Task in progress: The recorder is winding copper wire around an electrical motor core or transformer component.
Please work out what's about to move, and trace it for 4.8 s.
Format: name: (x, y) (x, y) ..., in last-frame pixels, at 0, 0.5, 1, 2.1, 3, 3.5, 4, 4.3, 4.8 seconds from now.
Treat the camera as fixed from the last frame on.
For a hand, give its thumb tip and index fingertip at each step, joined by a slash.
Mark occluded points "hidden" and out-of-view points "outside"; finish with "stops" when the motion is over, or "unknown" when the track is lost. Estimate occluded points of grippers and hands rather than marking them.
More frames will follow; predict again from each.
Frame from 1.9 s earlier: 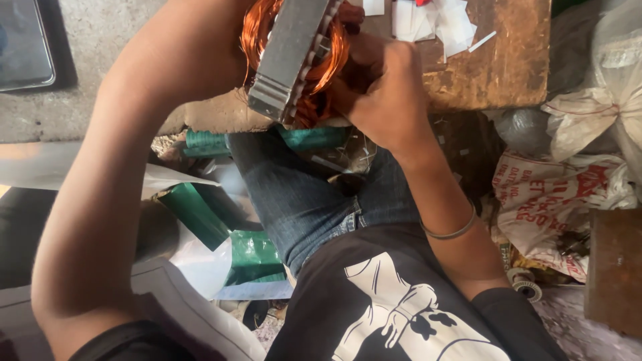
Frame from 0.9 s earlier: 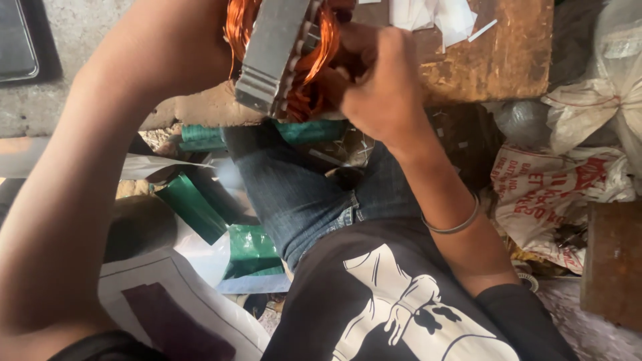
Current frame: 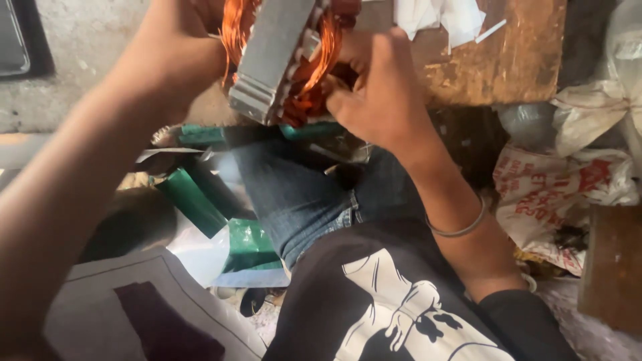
steel motor stator with copper coils: (278, 44) (283, 45) (279, 39) (283, 29) (298, 43) (295, 36) (295, 32) (290, 35) (286, 36)
left hand: (266, 42)/(263, 22) (278, 34)/(274, 12) (286, 32)/(282, 3) (287, 17)/(289, 2) (296, 37)/(282, 32) (265, 45)/outside (260, 24)/(249, 24) (266, 36)/(261, 18) (280, 34)/(286, 13)
right hand: (335, 77)/(337, 46) (337, 66)/(337, 52) (337, 89)/(331, 90) (314, 149)/(335, 98) (338, 97)/(339, 92) (347, 74)/(341, 80) (336, 71)/(321, 80) (330, 77)/(315, 82) (337, 71)/(318, 78)

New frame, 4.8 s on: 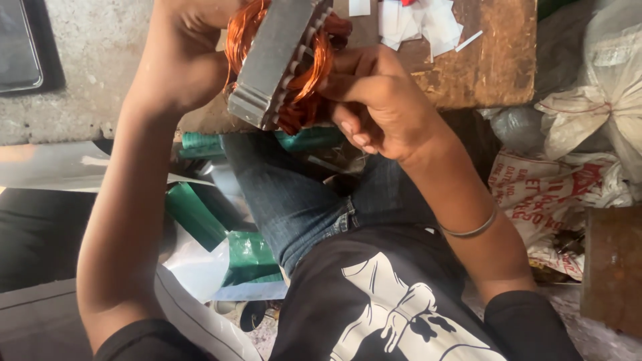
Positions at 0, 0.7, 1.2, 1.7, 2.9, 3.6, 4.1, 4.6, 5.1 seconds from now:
steel motor stator with copper coils: (279, 53) (282, 40) (282, 52) (280, 55) (284, 56) stops
left hand: (274, 51)/(279, 33) (264, 57)/(262, 49) (276, 57)/(259, 52) (278, 69)/(289, 41) (261, 63)/(260, 15) (259, 54)/(267, 17) unknown
right hand: (327, 83)/(309, 90) (328, 79)/(322, 87) (326, 91)/(312, 87) (329, 111)/(319, 99) (312, 80)/(330, 84) (325, 84)/(330, 74) (326, 80)/(338, 63) (343, 81)/(354, 67) (344, 82)/(364, 66)

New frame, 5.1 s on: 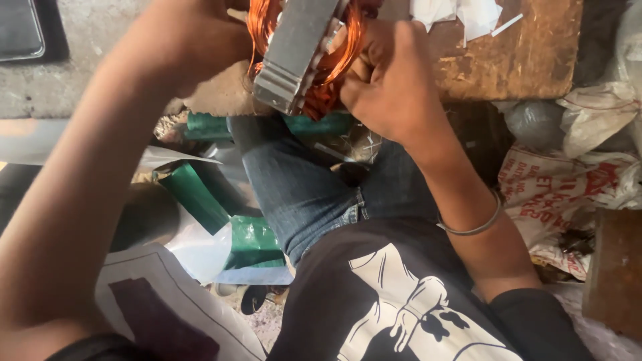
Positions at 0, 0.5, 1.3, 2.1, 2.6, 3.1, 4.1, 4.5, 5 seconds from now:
steel motor stator with copper coils: (300, 38) (304, 34) (313, 39) (316, 47) (320, 41) (314, 43) (312, 36) (316, 35) (305, 39)
left hand: (265, 39)/(250, 29) (284, 38)/(286, 22) (303, 31)/(293, 29) (305, 27)/(291, 30) (291, 45)/(284, 17) (303, 44)/(297, 24) (308, 46)/(302, 30) (300, 53)/(317, 18) (321, 33)/(331, 6)
right hand: (358, 73)/(381, 56) (349, 75)/(364, 73) (348, 95)/(346, 94) (347, 149)/(354, 111) (340, 106)/(345, 88) (338, 108)/(341, 103) (343, 101)/(359, 82) (332, 88)/(346, 75) (326, 86)/(354, 59)

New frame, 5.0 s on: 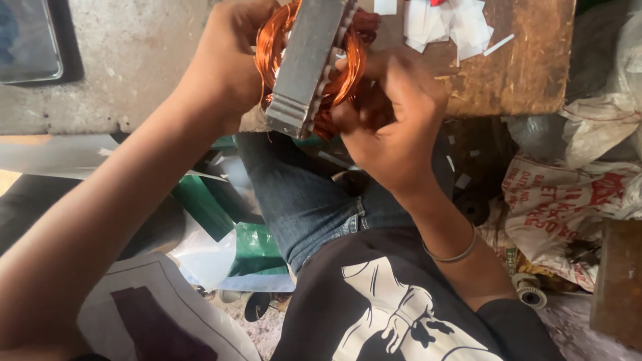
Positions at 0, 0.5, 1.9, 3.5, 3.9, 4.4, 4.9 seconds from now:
left hand: (324, 51)/(334, 25) (285, 64)/(298, 26) (282, 69)/(290, 41) (273, 54)/(289, 16) (285, 64)/(294, 21) (291, 64)/(302, 23) unknown
right hand: (329, 103)/(357, 76) (322, 90)/(334, 55) (342, 92)/(358, 91) (350, 92)/(351, 87) (338, 99)/(365, 106) (348, 106)/(360, 100) (352, 97)/(367, 90)

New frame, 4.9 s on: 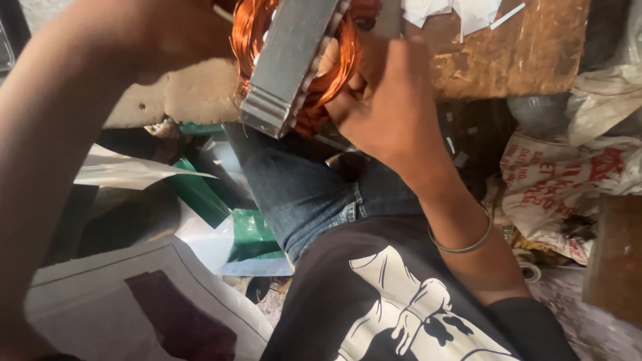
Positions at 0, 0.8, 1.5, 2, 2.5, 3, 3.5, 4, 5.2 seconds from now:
steel motor stator with copper coils: (294, 48) (295, 67) (289, 55) (284, 69) (285, 57) (287, 59) (296, 52) (297, 62) (296, 65)
thin pale stick tool: hidden (221, 48) (218, 32) (217, 37) hidden hidden hidden (224, 39) hidden
right hand: (338, 85)/(354, 77) (342, 98)/(365, 67) (336, 108)/(336, 107) (330, 119)/(323, 118) (323, 115)/(328, 113) (324, 120)/(326, 108) (326, 116)/(328, 102) (343, 113)/(341, 110) (346, 114)/(345, 115)

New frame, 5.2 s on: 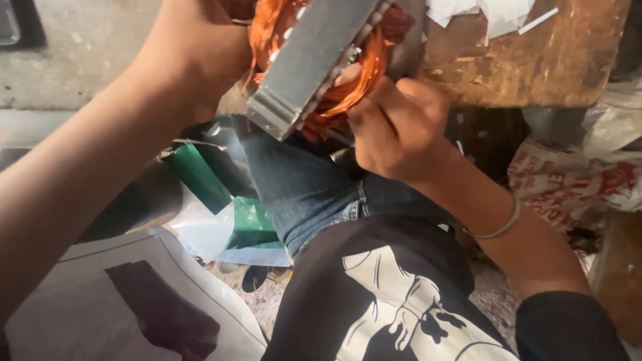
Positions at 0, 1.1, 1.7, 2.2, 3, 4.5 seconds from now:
steel motor stator with copper coils: (317, 50) (314, 56) (308, 47) (309, 50) (308, 30) (322, 37)
white rectangular insulation paper piece: hidden hidden hidden outside (368, 149) (340, 72)
left hand: (297, 36)/(297, 15) (303, 46)/(300, 20) (306, 31)/(298, 8) (310, 35)/(298, 13) (254, 138)/(256, 136) (298, 39)/(283, 24)
right hand: (361, 105)/(360, 106) (364, 110)/(355, 99) (363, 96)/(358, 96) (407, 26)/outside (389, 155)/(396, 149) (356, 77)/(362, 60)

